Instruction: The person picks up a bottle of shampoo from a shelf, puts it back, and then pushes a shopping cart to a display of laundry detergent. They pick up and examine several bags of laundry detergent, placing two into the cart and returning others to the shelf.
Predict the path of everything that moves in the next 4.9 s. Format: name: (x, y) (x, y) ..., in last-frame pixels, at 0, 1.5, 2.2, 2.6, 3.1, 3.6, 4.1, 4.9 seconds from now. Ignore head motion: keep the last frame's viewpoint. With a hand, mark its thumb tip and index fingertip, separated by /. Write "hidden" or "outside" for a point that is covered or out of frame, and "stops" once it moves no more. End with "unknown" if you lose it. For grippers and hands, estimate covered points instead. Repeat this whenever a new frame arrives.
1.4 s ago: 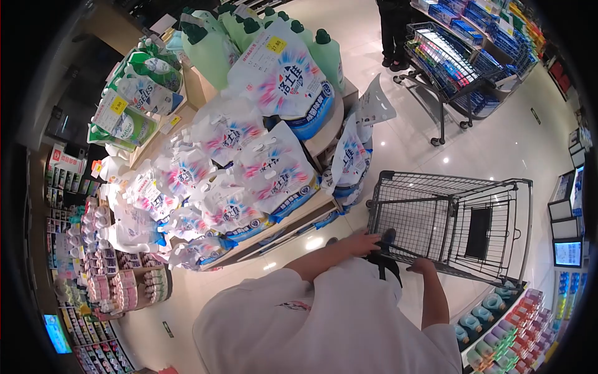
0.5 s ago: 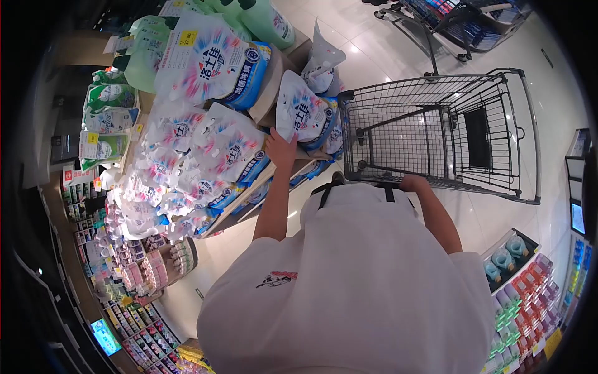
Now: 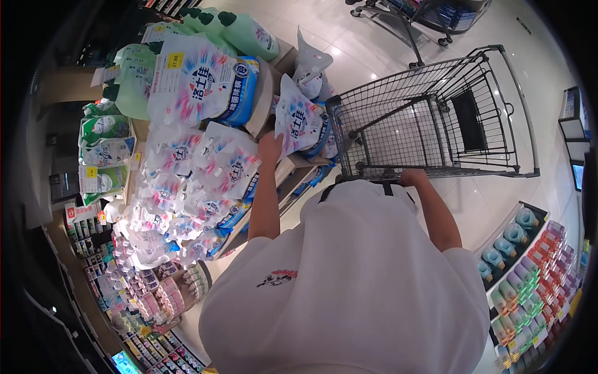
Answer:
black wire shopping cart: (425, 123) (431, 124) (464, 127) (464, 127) (430, 127) (429, 131) (431, 132) (427, 126)
white and blue detergent refill bag: (301, 119) (304, 140) (409, 132) (440, 116) (453, 126) (452, 133) (451, 117) (455, 113)
left hand: (284, 134)/(278, 136) (287, 137)/(265, 143) (437, 118)/(430, 112) (451, 92)/(455, 82) (367, 173)/(359, 172) (368, 180)/(357, 175) (368, 182)/(356, 179) (355, 158)/(350, 156)
right hand: (401, 184)/(404, 180) (389, 180)/(388, 164) (452, 168)/(460, 146) (473, 120)/(472, 120) (471, 121)/(471, 121) (470, 124)/(471, 122) (471, 112)/(472, 110) (413, 161)/(417, 148)

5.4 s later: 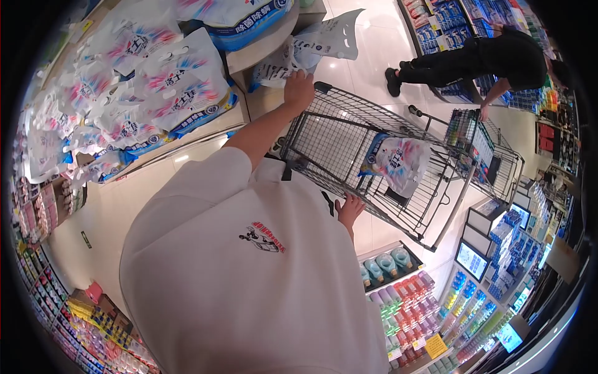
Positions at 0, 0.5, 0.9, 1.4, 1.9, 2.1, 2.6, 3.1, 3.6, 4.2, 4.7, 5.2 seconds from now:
white and blue detergent refill bag: (278, 67) (273, 73) (271, 88) (271, 104) (276, 117) (276, 119) (279, 112) (270, 83) (263, 52) (268, 59) stops
white and blue detergent refill bag: (325, 41) (325, 41) (325, 41) (325, 41) (325, 41) (325, 41) (325, 41) (325, 41) (325, 41) (325, 41) (324, 43) (313, 65)
left hand: (310, 87)/(310, 78) (285, 75)/(288, 68) (273, 85)/(267, 79) (269, 122)/(262, 116) (267, 136)/(263, 130) (269, 132)/(265, 126) (272, 121)/(265, 117) (272, 99)/(266, 94) (264, 87)/(263, 73) (269, 107)/(274, 104) (283, 121)/(285, 118) (276, 118)/(276, 113)
right hand: (337, 201)/(347, 193) (340, 195)/(349, 188) (343, 191)/(353, 185) (345, 186)/(353, 179) (307, 161)/(309, 151) (319, 161)/(320, 153) (301, 146)/(296, 135) (278, 96)/(271, 100) (252, 53)/(261, 59) (325, 54)/(331, 48) (338, 42)/(343, 51) (326, 55)/(328, 64)

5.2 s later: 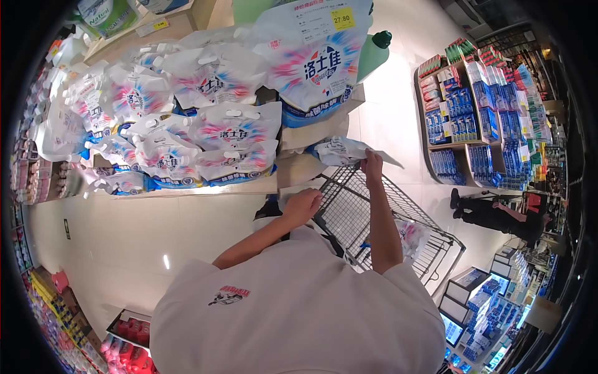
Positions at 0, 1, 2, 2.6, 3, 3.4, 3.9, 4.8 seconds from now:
white and blue detergent refill bag: (409, 238) (409, 238) (409, 238) (409, 238) (402, 242) (401, 238) (402, 236) (383, 243)
white and blue detergent refill bag: (348, 152) (361, 226) (384, 270) (372, 260) (355, 253) stops
left hand: (318, 203)/(318, 197) (386, 263)/(383, 256) (396, 272)/(398, 269) (357, 264)/(357, 255) (345, 258)/(345, 250) (339, 259)/(343, 250) (337, 260)/(341, 252) (334, 259)/(337, 254)
right hand: (364, 149)/(363, 158) (428, 270)/(413, 274) (414, 288)/(405, 287) (408, 273)/(404, 272) (407, 253)/(404, 256) (407, 246)/(405, 244) (405, 243)/(402, 243) (394, 261)/(391, 259)

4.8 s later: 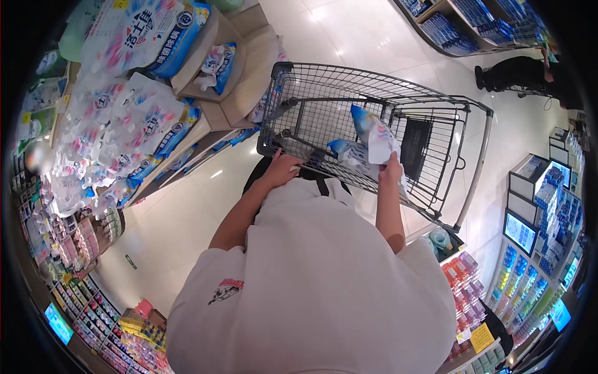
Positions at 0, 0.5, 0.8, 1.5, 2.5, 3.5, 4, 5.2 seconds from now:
black wire shopping cart: (369, 133) (368, 140) (366, 135) (357, 125) (367, 131) (367, 128) (369, 134) (369, 137)
white and blue detergent refill bag: (374, 134) (374, 139) (372, 137) (370, 134) (380, 119) stops
white and blue detergent refill bag: (353, 157) (353, 157) (353, 157) (353, 157) (353, 157) (362, 156) (353, 153) (385, 141)
right hand: (394, 151)/(391, 151) (400, 167)/(389, 169) (407, 167)/(406, 166) (404, 165)/(401, 166) (412, 125)/(419, 130) (387, 163)/(393, 173) (353, 172)/(354, 157) (399, 184)/(408, 174)

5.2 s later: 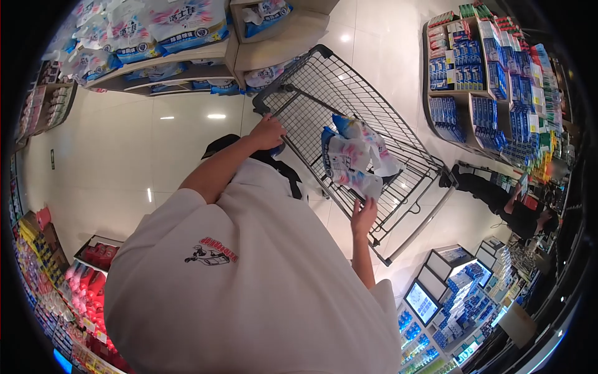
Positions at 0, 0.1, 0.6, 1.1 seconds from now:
black wire shopping cart: (350, 150) (350, 153) (332, 166) (313, 193)
left hand: (279, 144)/(282, 137) (278, 146)/(281, 140) (266, 182)/(268, 176) (250, 228)/(250, 224)
right hand: (357, 200)/(369, 196) (331, 201)/(342, 195) (321, 216)/(321, 206) (314, 244)/(313, 235)

